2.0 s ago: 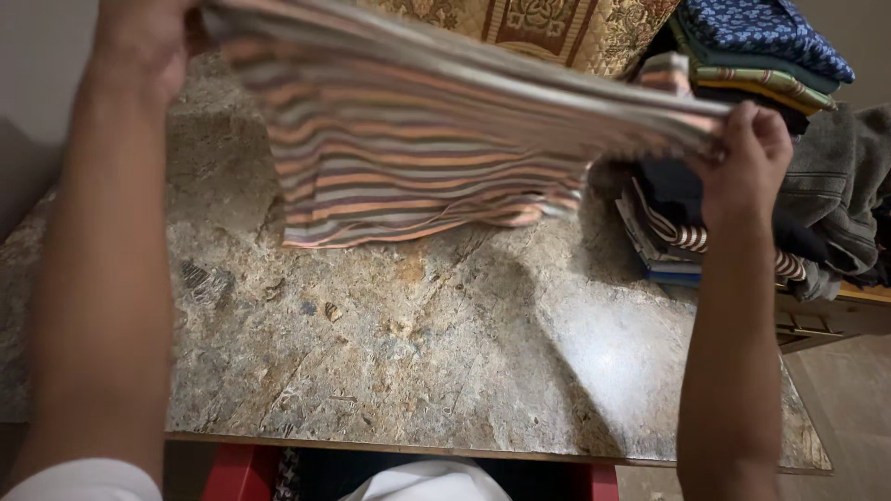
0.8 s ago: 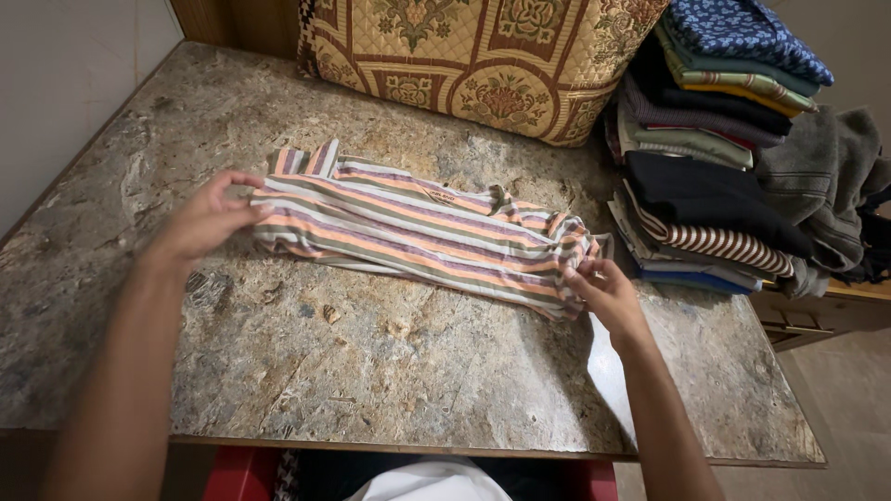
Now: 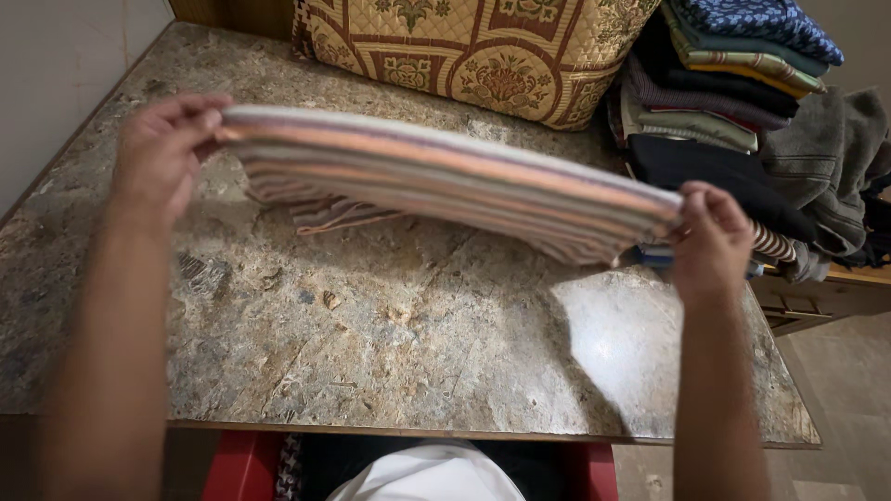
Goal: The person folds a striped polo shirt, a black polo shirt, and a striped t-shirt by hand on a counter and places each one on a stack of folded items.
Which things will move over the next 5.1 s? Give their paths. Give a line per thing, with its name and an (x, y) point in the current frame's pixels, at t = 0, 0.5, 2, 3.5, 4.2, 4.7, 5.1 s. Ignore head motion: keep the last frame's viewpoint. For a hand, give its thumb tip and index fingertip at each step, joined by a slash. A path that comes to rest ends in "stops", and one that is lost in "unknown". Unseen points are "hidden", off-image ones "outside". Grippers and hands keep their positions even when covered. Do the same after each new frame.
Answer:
pastel striped t-shirt: (445, 181) (456, 163) (459, 139) (463, 65) (437, 211) (448, 222) (448, 222)
left hand: (225, 122)/(233, 113) (192, 53)/(188, 5) outside/(179, 2) unknown
right hand: (689, 198)/(682, 195) (764, 177)/(768, 148) (768, 149)/(770, 146) (722, 115)/(715, 105) (613, 304)/(599, 297) (543, 247)/(557, 213) (556, 199)/(564, 194)

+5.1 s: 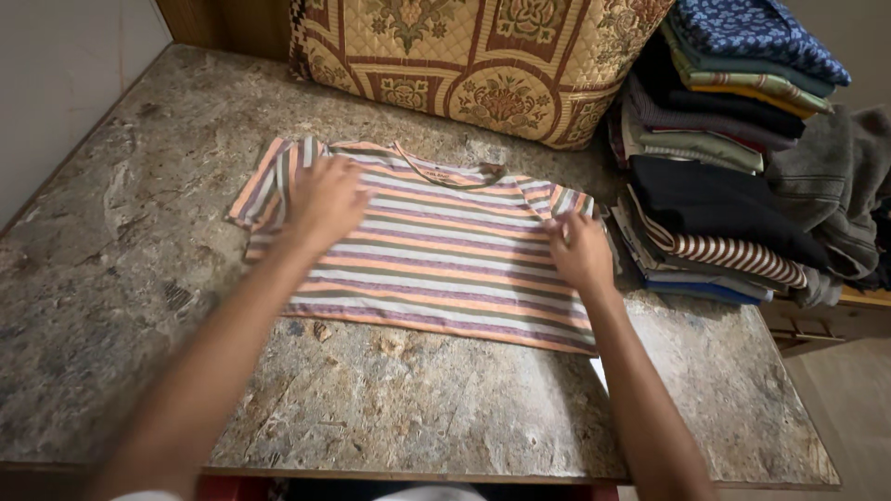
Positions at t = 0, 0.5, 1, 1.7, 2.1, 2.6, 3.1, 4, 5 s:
pastel striped t-shirt: (439, 250) (412, 250) (404, 249) (403, 249) (404, 250) (422, 252) (433, 256) (445, 264) (377, 252)
left hand: (376, 196)/(361, 180) (515, 170)/(500, 157) (494, 171)/(502, 159) (485, 172)/(493, 174) (484, 165)/(491, 154) (292, 158)/(255, 147) (243, 169)/(230, 165) (313, 194)/(315, 194) (428, 215)/(437, 189)
right hand: (548, 227)/(557, 221) (539, 190)/(543, 183) (556, 189)/(552, 182) (542, 186)/(544, 182) (496, 192)/(505, 169) (491, 193)/(503, 165) (325, 228)/(337, 190) (374, 209)/(381, 177) (552, 227)/(569, 231)

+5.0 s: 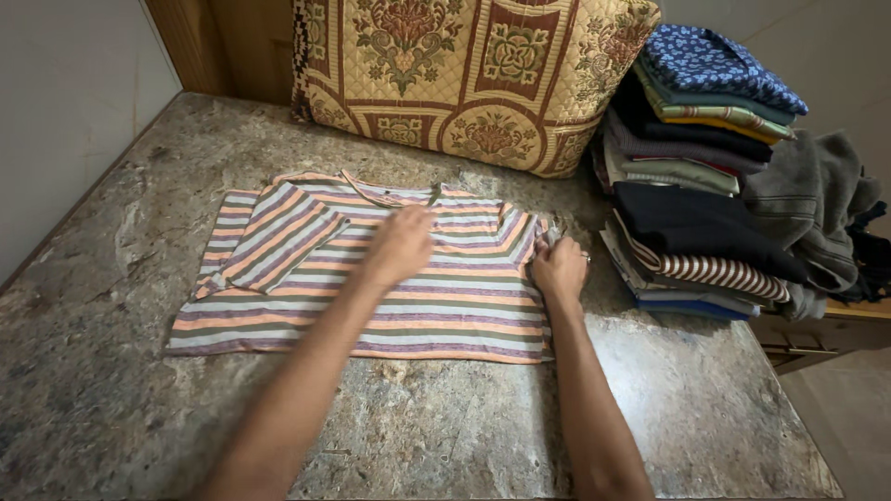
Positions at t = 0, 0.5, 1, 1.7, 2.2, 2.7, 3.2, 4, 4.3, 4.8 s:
pastel striped t-shirt: (373, 274) (365, 269) (357, 266) (351, 269) (350, 267) (393, 260) (388, 262) (381, 257) (381, 257) (394, 265)
left hand: (421, 236)/(429, 212) (492, 258)/(491, 232) (465, 209)/(458, 194) (439, 220)/(443, 214) (514, 233)/(506, 227) (523, 217)/(525, 209) (454, 203)/(440, 189) (497, 225)/(495, 201) (478, 214)/(478, 193) (295, 275)/(249, 263)
right hand: (541, 243)/(557, 246) (556, 245)/(554, 220) (500, 252)/(477, 225) (472, 251)/(480, 255) (502, 309)/(540, 306) (548, 296)/(562, 286) (454, 307)/(459, 271) (424, 308)/(445, 261) (417, 311)/(439, 263) (317, 218)/(343, 212)

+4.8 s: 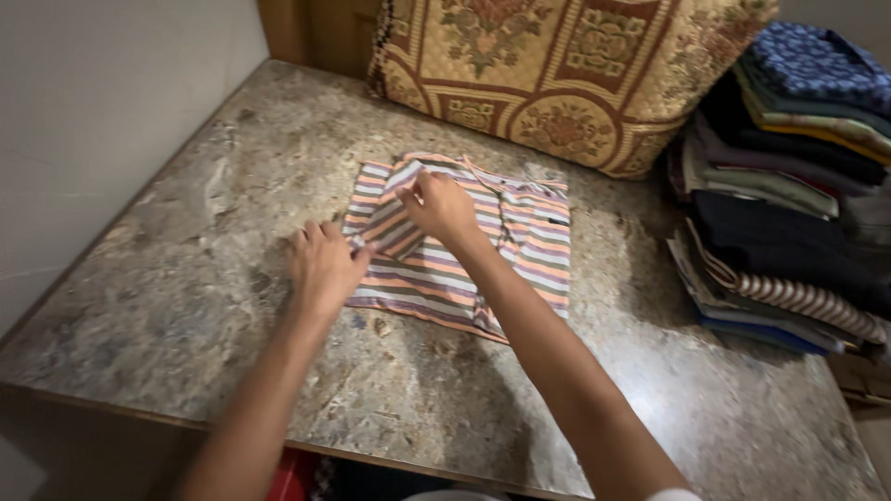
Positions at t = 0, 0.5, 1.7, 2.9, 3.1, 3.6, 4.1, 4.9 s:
pastel striped t-shirt: (462, 248) (477, 252) (498, 251) (508, 226) (508, 224) (515, 221) (510, 227) (646, 218)
left hand: (372, 243)/(332, 225) (388, 246)/(384, 225) (497, 250)/(494, 218) (457, 202)/(456, 217) (450, 197)/(449, 209) (508, 215)/(502, 190) (471, 200)/(448, 183) (582, 190)/(594, 169)
right hand: (399, 191)/(421, 190) (397, 175)/(410, 170) (508, 240)/(509, 216) (574, 230)/(571, 239) (574, 229)/(577, 237) (514, 225)/(519, 197) (562, 231)/(580, 224) (737, 238)/(723, 216)

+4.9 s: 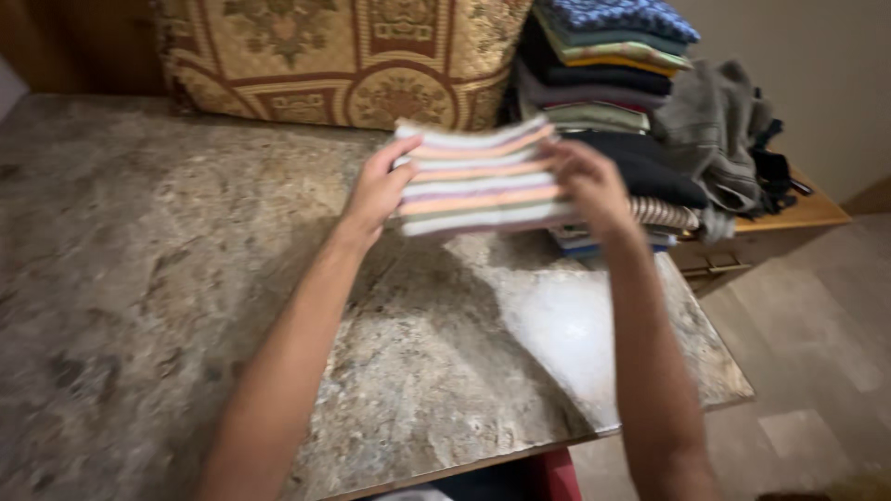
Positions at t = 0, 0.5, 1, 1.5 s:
pastel striped t-shirt: (480, 178) (616, 151) (623, 159) (623, 159)
left hand: (414, 167)/(420, 142) (585, 145)/(578, 129) (516, 189)/(510, 164) (337, 259)/(308, 221)
right hand: (561, 176)/(545, 158) (680, 145)/(675, 140) (642, 178)/(644, 173) (392, 272)/(413, 230)

